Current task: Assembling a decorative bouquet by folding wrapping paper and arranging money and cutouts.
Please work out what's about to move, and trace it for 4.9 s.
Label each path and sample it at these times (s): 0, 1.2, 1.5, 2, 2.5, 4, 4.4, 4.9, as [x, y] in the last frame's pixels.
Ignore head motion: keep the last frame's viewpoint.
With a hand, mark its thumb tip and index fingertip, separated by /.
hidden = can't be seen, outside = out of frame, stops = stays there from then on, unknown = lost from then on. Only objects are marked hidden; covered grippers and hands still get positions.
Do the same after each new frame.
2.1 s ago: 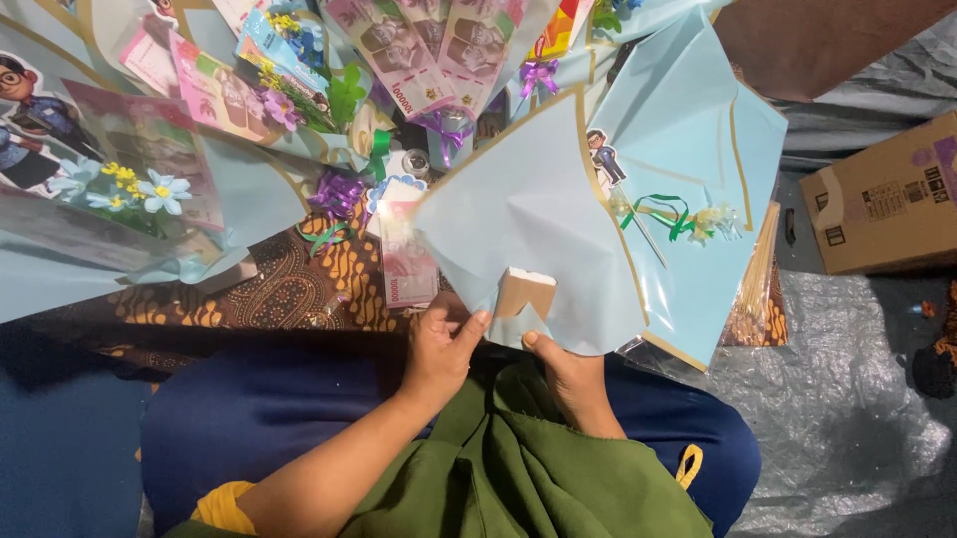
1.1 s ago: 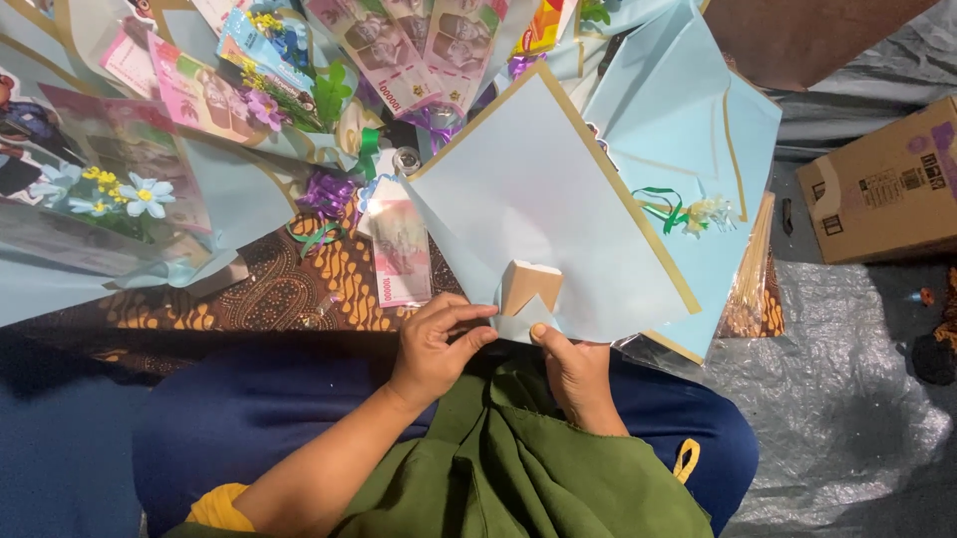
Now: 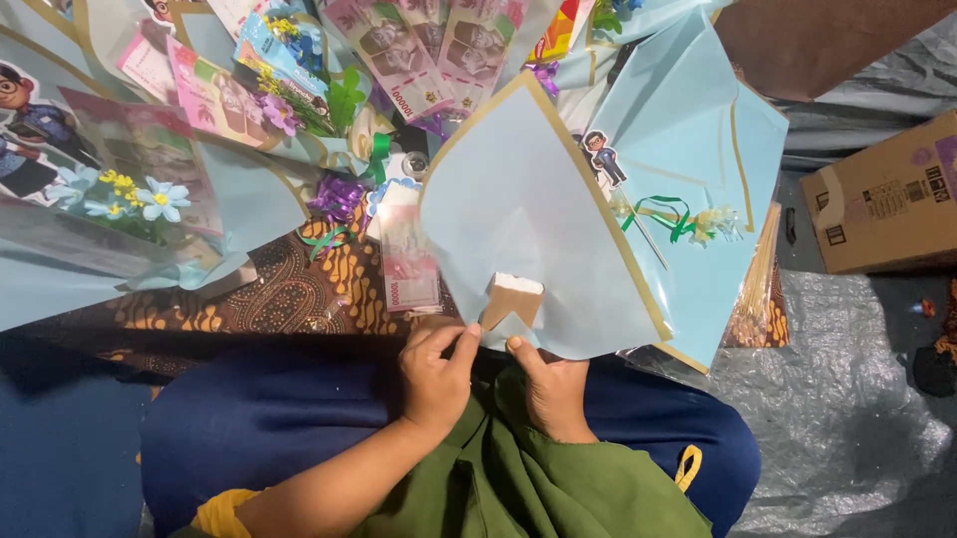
light blue gold-edged wrapping sheet: [535, 227] [517, 219] [509, 212] [508, 207] [509, 209] [529, 211] [525, 200] [524, 202]
small cardboard-covered foam block: [511, 303] [497, 289] [499, 289] [507, 291] [507, 292] [510, 298] [508, 293] [502, 296]
left hand: [480, 325]/[479, 335] [486, 327]/[464, 309] [487, 328]/[464, 314] [484, 324]/[470, 312] [482, 323]/[470, 309] [486, 323]/[475, 297] [496, 311]/[473, 305] [473, 299]/[453, 313]
right hand: [510, 342]/[543, 302] [520, 335]/[540, 309] [513, 339]/[531, 320] [515, 341]/[523, 333] [519, 339]/[537, 316] [500, 341]/[519, 315] [491, 329]/[521, 309] [494, 333]/[521, 318]

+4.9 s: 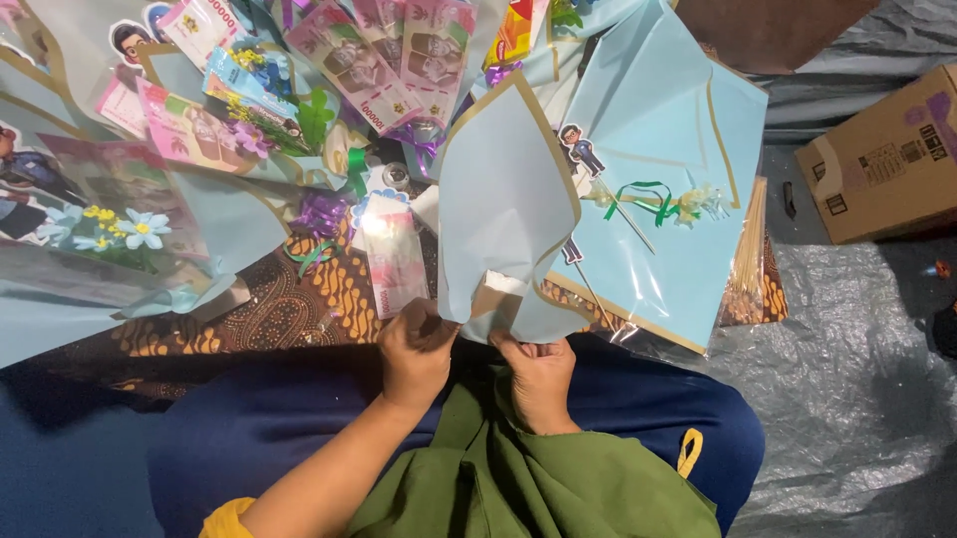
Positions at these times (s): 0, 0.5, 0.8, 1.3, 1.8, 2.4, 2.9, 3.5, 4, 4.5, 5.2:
light blue gold-edged wrapping sheet: [508, 209] [484, 215] [469, 221] [503, 221] [514, 229] [507, 230] [500, 228] [467, 198] [469, 206] [499, 215] [511, 231]
small cardboard-covered foam block: [495, 303] [508, 302] [497, 302] [501, 299] [490, 295] [484, 294] [486, 297] [467, 282] [471, 288] [484, 296] [490, 309]
left hand: [464, 310]/[445, 325] [498, 321]/[465, 321] [498, 336]/[473, 328] [484, 336]/[478, 303] [474, 323]/[483, 310] [472, 321]/[477, 307] [476, 331]/[470, 309] [465, 319]/[445, 291] [464, 320]/[448, 291] [476, 326]/[462, 293] [488, 321]/[478, 307]
right hand: [492, 340]/[518, 324] [506, 341]/[533, 314] [509, 335]/[532, 310] [518, 336]/[523, 322] [526, 347]/[541, 307] [506, 353]/[526, 311] [510, 340]/[530, 313] [498, 344]/[549, 293] [486, 349]/[594, 308] [481, 372]/[556, 293] [496, 344]/[511, 349]

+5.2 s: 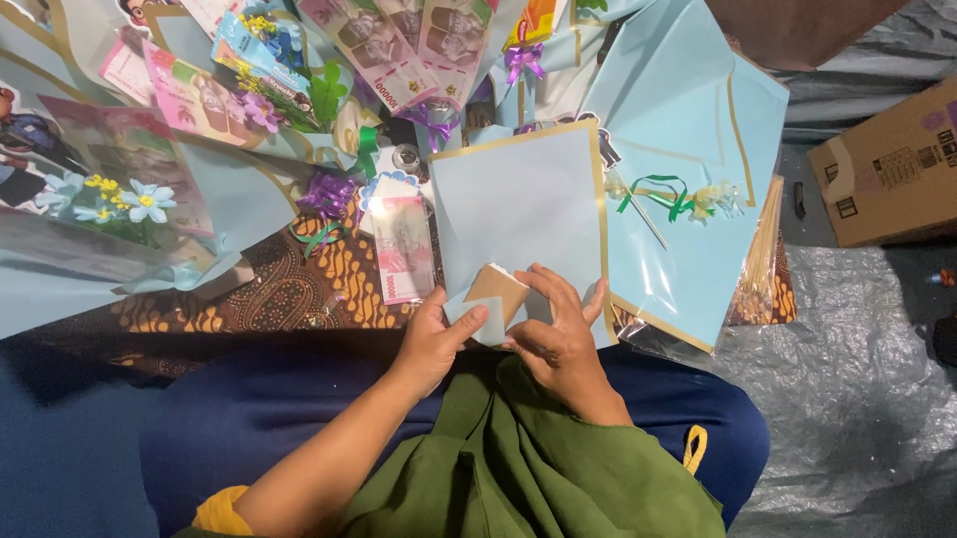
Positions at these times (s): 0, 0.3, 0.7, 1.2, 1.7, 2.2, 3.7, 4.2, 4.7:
light blue gold-edged wrapping sheet: [519, 217] [515, 212] [516, 215] [525, 229] [507, 243] [507, 249] [512, 238] [513, 239] [483, 228]
left hand: [491, 308]/[481, 294] [495, 312]/[484, 297] [493, 312]/[485, 295] [486, 315]/[483, 297] [467, 293]/[460, 298] [449, 296]/[420, 292] [473, 301]/[457, 292] [467, 294]/[463, 292] [471, 293]/[457, 294]
right hand: [498, 332]/[513, 337] [502, 332]/[515, 340] [504, 331]/[513, 336] [512, 324]/[519, 328] [463, 390]/[500, 332] [454, 374]/[490, 336] [495, 321]/[500, 326] [492, 322]/[498, 324] [496, 309]/[516, 308]

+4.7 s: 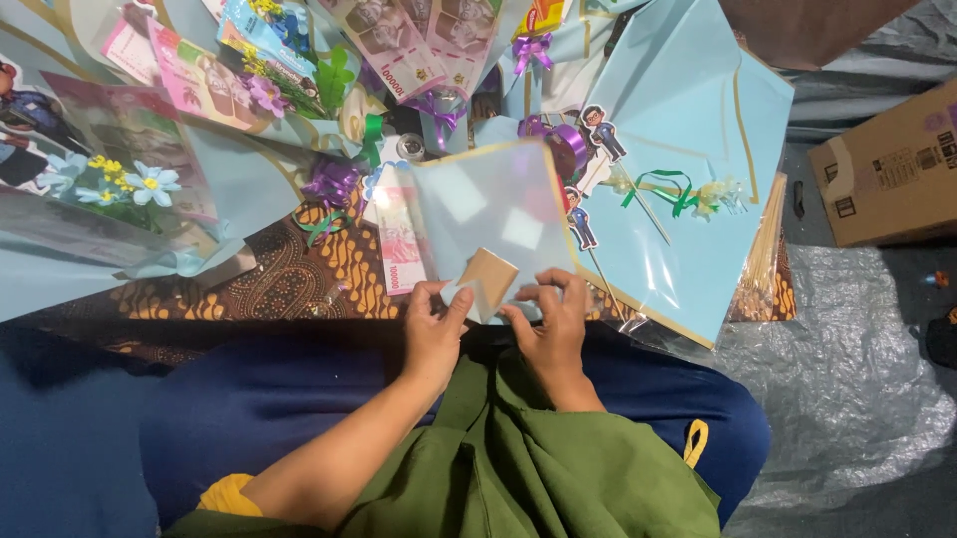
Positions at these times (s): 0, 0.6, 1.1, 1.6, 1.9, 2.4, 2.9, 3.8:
light blue gold-edged wrapping sheet: [490, 221] [477, 216] [480, 220] [484, 223] [468, 234] [465, 245] [502, 248] [500, 249]
small cardboard-covered foam block: [484, 281] [487, 282] [497, 284] [494, 289] [484, 298] [477, 308] [491, 301] [485, 305]
left hand: [476, 286]/[462, 287] [480, 296]/[457, 298] [488, 312]/[464, 305] [469, 312]/[463, 315] [458, 317]/[454, 322] [453, 327]/[427, 328] [464, 323]/[462, 333] [454, 319]/[452, 326]
right hand: [501, 302]/[522, 302] [489, 317]/[505, 316] [517, 307]/[521, 314] [512, 312]/[517, 317] [505, 315]/[526, 311] [498, 323]/[514, 329] [499, 326]/[533, 295] [493, 335]/[517, 305]

